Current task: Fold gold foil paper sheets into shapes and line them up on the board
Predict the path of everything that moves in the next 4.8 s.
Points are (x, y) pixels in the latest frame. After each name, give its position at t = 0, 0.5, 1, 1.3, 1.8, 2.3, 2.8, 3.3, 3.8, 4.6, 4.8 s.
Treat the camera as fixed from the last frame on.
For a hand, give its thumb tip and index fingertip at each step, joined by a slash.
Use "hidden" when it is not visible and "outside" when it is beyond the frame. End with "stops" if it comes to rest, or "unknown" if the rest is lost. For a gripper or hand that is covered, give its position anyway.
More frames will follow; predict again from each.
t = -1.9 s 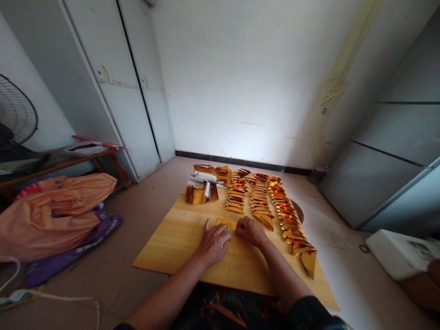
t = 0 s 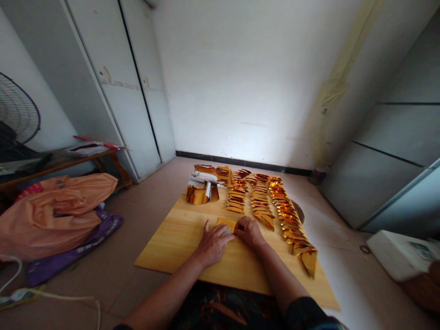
left hand: (223, 241)/(235, 238) (224, 242)/(235, 238) (224, 242)/(234, 239) (224, 242)/(234, 239) (224, 237)/(228, 237) (221, 231)/(223, 231) (220, 237)/(224, 237) (220, 239)/(225, 236) (221, 240)/(224, 236) (219, 237)/(222, 241) (217, 240)/(225, 241)
right hand: (237, 230)/(236, 231) (238, 228)/(237, 230) (241, 231)/(236, 230) (241, 231)/(236, 230) (241, 228)/(234, 230) (229, 242)/(225, 244) (229, 242)/(224, 241) (226, 241)/(224, 239) (225, 238)/(223, 238) (227, 235)/(226, 237) (228, 232)/(229, 236)

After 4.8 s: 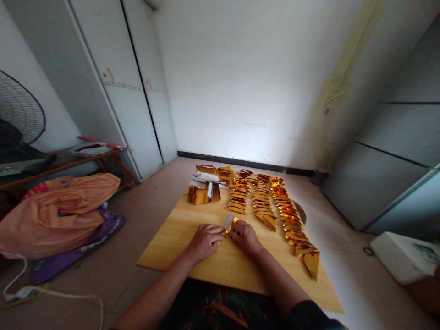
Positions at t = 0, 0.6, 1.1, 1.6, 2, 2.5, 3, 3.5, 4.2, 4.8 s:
left hand: (219, 240)/(226, 241) (217, 246)/(226, 236) (218, 248)/(227, 239) (218, 247)/(226, 240) (218, 247)/(226, 241) (218, 247)/(226, 241) (222, 237)/(223, 239) (220, 230)/(221, 234) (223, 237)/(224, 237) (219, 237)/(223, 240)
right hand: (230, 232)/(231, 236) (232, 231)/(233, 235) (233, 230)/(232, 234) (235, 231)/(232, 233) (231, 235)/(231, 233) (233, 234)/(231, 231) (237, 231)/(231, 233) (226, 243)/(225, 246) (233, 234)/(229, 234) (236, 236)/(233, 238)

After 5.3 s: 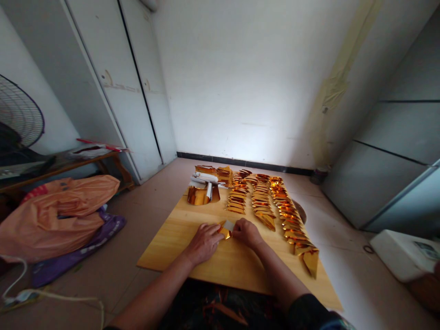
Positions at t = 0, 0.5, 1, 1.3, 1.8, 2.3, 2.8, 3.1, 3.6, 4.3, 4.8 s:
left hand: (216, 240)/(226, 238) (218, 241)/(224, 241) (218, 241)/(226, 238) (219, 243)/(228, 239) (218, 243)/(228, 239) (219, 235)/(220, 235) stops
right hand: (234, 233)/(235, 233) (234, 230)/(235, 231) (236, 229)/(235, 230) (236, 230)/(235, 231) (233, 234)/(235, 230) (230, 241)/(228, 244) (230, 246)/(225, 240) (228, 240)/(225, 242) (229, 238)/(222, 240) (226, 235)/(225, 236) (225, 235)/(226, 236)

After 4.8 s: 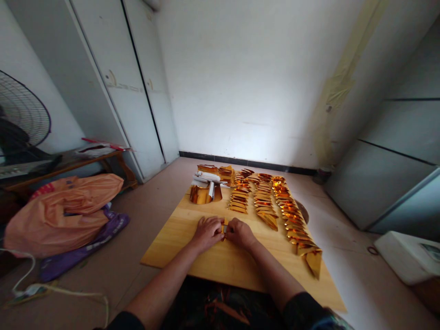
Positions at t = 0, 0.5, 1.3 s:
right hand: (227, 234)/(228, 235) (228, 234)/(228, 234) (235, 231)/(230, 229)

